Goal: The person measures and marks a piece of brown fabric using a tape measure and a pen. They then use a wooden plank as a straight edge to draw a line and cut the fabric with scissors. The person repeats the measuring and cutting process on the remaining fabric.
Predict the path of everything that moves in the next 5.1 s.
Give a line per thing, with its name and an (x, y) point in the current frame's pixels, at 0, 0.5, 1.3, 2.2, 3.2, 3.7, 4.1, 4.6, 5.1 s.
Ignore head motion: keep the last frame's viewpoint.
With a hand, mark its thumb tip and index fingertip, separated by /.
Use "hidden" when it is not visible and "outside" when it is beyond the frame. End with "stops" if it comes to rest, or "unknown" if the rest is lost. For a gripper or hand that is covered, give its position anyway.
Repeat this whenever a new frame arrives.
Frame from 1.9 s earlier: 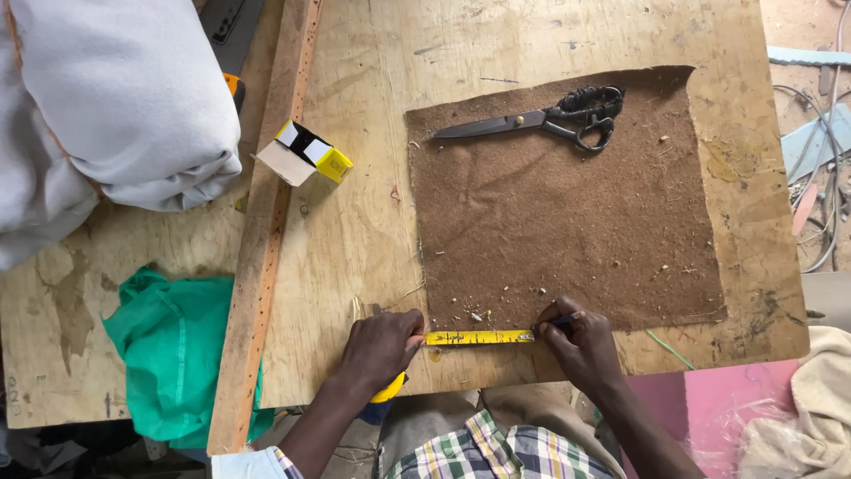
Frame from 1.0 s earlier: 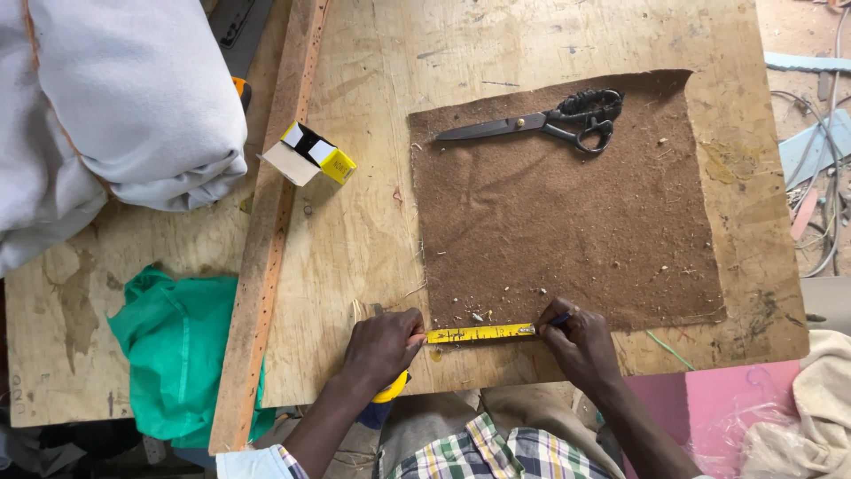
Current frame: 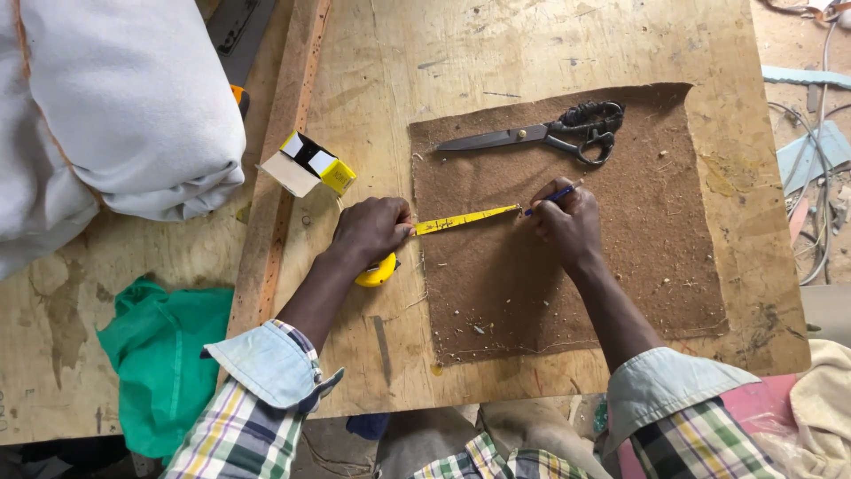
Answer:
yellow tape measure: (376, 269) (376, 267) (378, 267) (379, 266) (373, 260) (385, 208) (384, 182) stops
blue pen: (552, 198) (548, 200) (548, 199) (549, 196) (579, 156) (564, 117) (590, 90) (552, 114) (549, 107)
black-handled scissors: (545, 133) (545, 133) (545, 133) (545, 133) (545, 133) (540, 111) (583, 71) (588, 80) (588, 80)
left hand: (408, 227)/(404, 229) (405, 224)/(402, 227) (408, 223)/(406, 226) (408, 223)/(406, 226) (404, 220)/(403, 219) (412, 165)/(413, 169) (406, 142)/(407, 147) stops
right hand: (539, 205)/(533, 204) (538, 207)/(531, 204) (534, 206)/(529, 202) (535, 201)/(528, 202) (565, 147)/(555, 132) (555, 121)/(550, 99) (566, 86)/(552, 70) (527, 125)/(526, 117) (525, 118)/(522, 110)

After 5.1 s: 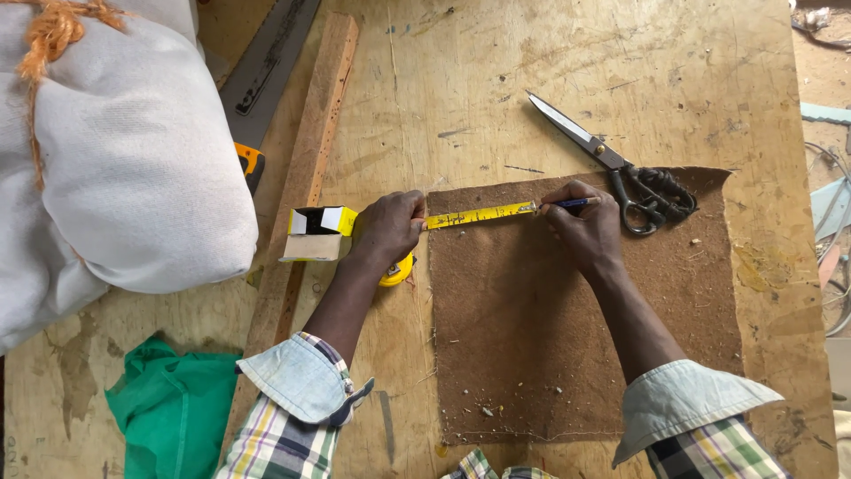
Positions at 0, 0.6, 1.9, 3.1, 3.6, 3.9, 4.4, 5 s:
yellow tape measure: (396, 269) (397, 268) (401, 268) hidden (326, 375) stops
blue pen: (573, 202) (567, 204) (568, 207) (744, 244) (754, 249) stops
brown fabric piece: (582, 309) (582, 309) (582, 309) (582, 309) (582, 309) (580, 316) (584, 329) (627, 393)
left hand: (419, 223)/(422, 221) (418, 221)/(423, 222) (423, 221)/(424, 221) (333, 321)/(339, 297) (437, 334)/(427, 309) (462, 319)/(420, 286) (456, 341)/(457, 314) (389, 432)/(387, 389)
right hand: (546, 208)/(544, 199) (542, 208)/(540, 197) (545, 217)/(539, 213) (722, 280)/(754, 249) (704, 311)/(753, 283) (716, 316)/(759, 280) (719, 338)/(724, 296) outside

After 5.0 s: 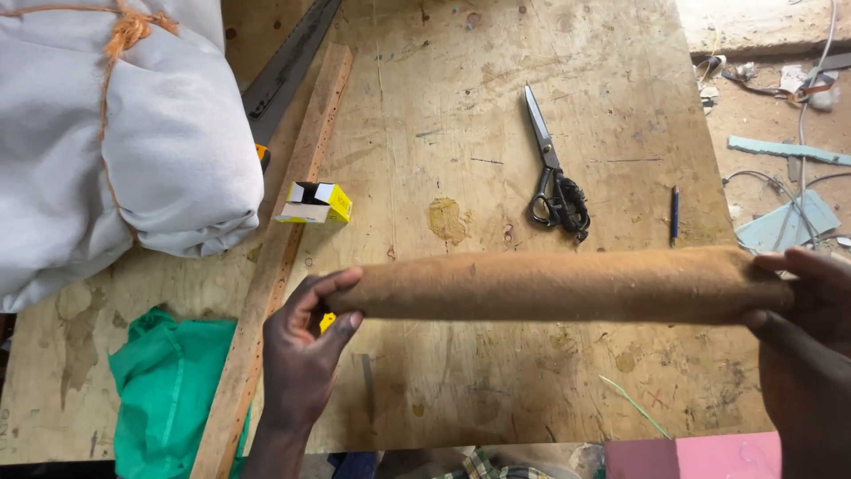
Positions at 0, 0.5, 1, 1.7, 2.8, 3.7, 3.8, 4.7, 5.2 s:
brown fabric piece: (552, 286) (566, 362) (502, 281) stops
left hand: (361, 314)/(360, 276) (358, 391)/(359, 335) (365, 285)/(350, 282) (382, 319)/(376, 320) (377, 332)/(371, 320) (463, 292)/(441, 237) (462, 291)/(438, 236) (459, 288)/(436, 235) (448, 281)/(425, 232)
right hand: (753, 322)/(795, 255) (810, 356)/(813, 305) (604, 287)/(611, 256) (625, 279)/(636, 281) (625, 302)/(637, 300) (484, 268)/(504, 229) (499, 268)/(518, 227) (574, 258)/(608, 213) (600, 270)/(632, 232)

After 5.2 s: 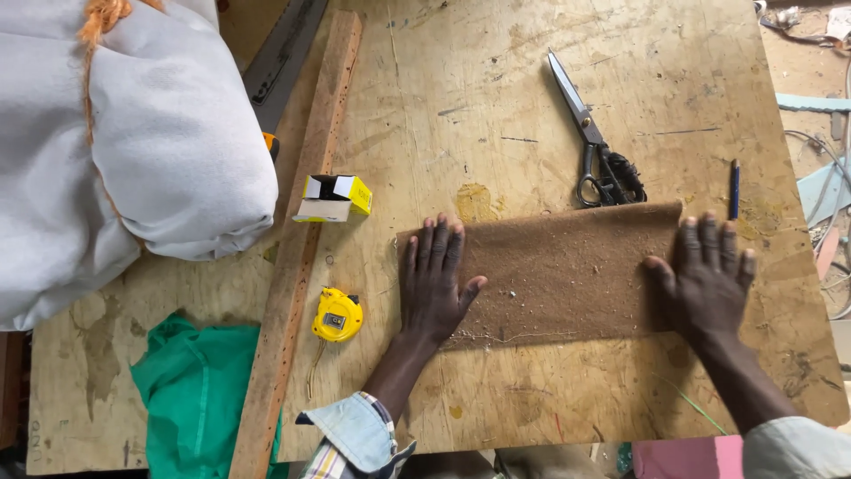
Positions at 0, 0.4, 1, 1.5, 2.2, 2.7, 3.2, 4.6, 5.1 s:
yellow tape measure: (336, 315) (336, 315) (336, 315) (338, 315) (452, 419) (379, 426) (383, 385) (396, 392) (405, 386)
blue pen: (734, 190) (734, 190) (734, 190) (723, 188) (486, 382) (507, 355) (714, 287) (773, 247) (737, 278)
brown fabric piece: (541, 275) (541, 275) (541, 275) (541, 275) (541, 275) (541, 275) (541, 275) (559, 279) (547, 277)
left hand: (486, 279)/(457, 225) (459, 269)/(416, 222) (442, 286)/(408, 240) (371, 327)/(314, 296) (458, 466)/(449, 373) (404, 402)/(413, 394) (379, 332)/(392, 324) (411, 344)/(415, 335) (408, 341)/(404, 353)
right hand: (656, 260)/(691, 215) (585, 264)/(622, 218) (758, 256)/(789, 226) (725, 201)/(727, 187) (479, 412)/(463, 408) (487, 375)/(495, 387) (665, 294)/(707, 287) (706, 260)/(735, 243) (691, 285)/(710, 273)

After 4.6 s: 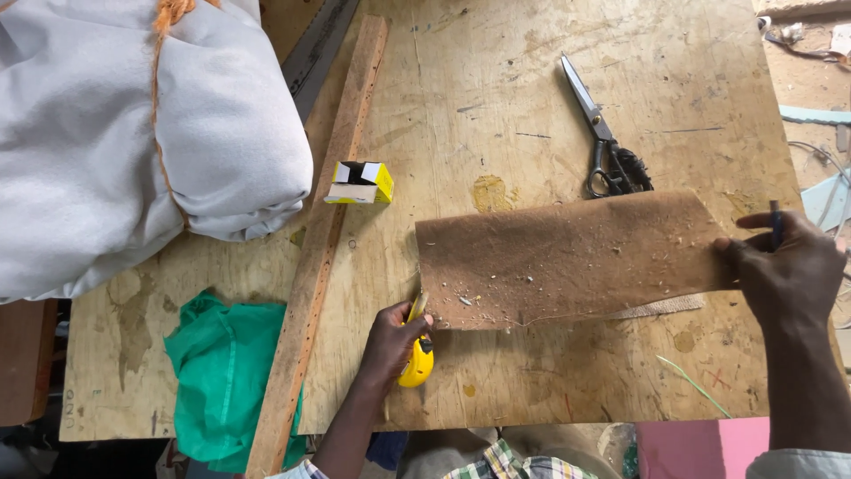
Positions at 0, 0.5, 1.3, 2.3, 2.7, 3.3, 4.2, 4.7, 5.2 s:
yellow tape measure: (416, 363) (424, 361) (459, 301) (387, 291) (388, 263) (390, 260) (395, 345) (416, 361) (388, 356)
blue pen: (775, 226) (742, 261) (572, 203) (548, 229) (551, 216) (557, 208) (522, 293) (537, 296) (528, 297)
left hand: (432, 317)/(434, 311) (427, 318)/(424, 328) (483, 261)/(472, 215) (435, 265)/(436, 253) (414, 226)/(411, 233) (410, 224)/(408, 227) (428, 310)/(421, 315) (436, 319)/(436, 324) (413, 317)/(412, 323)
right hand: (713, 241)/(740, 225) (699, 270)/(716, 258) (553, 207)/(543, 198) (516, 244)/(524, 242) (518, 231)/(527, 232) (526, 223)/(530, 225) (510, 316)/(514, 323) (522, 321)/(517, 308) (517, 320)/(515, 312)

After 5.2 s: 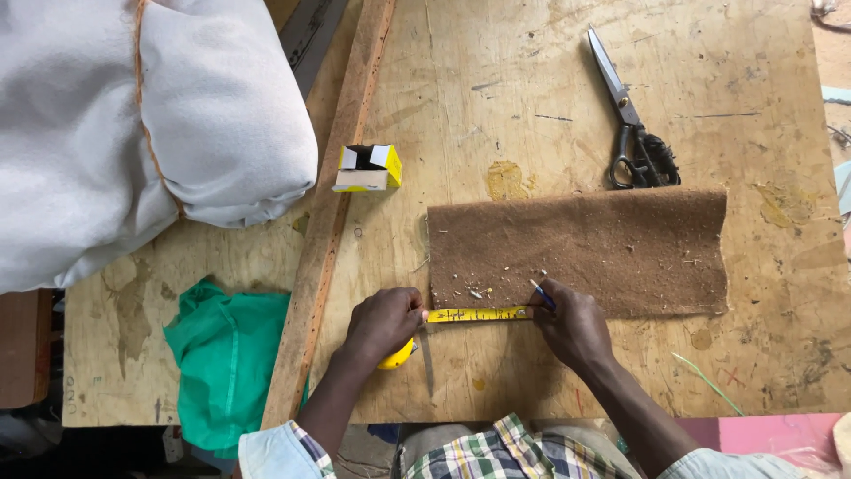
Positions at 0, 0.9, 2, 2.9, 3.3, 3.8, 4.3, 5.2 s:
yellow tape measure: (396, 353) (414, 361) (403, 255) (401, 249) (408, 247) (415, 243) (399, 237) (417, 246)
blue pen: (543, 294) (549, 299) (538, 208) (546, 210) (535, 213) (536, 205) (539, 204) (580, 187)
left hand: (422, 312)/(420, 318) (427, 315)/(425, 320) (421, 216)/(418, 219) (418, 208)/(419, 209) (422, 205)/(420, 208) (422, 203)/(423, 206) (418, 206)/(419, 206) (426, 202)/(424, 206)
right hand: (530, 316)/(528, 307) (531, 314)/(531, 309) (531, 220)/(529, 210) (526, 220)/(531, 201) (517, 221)/(522, 205) (521, 213)/(527, 202) (524, 212)/(530, 203) (567, 180)/(550, 199)

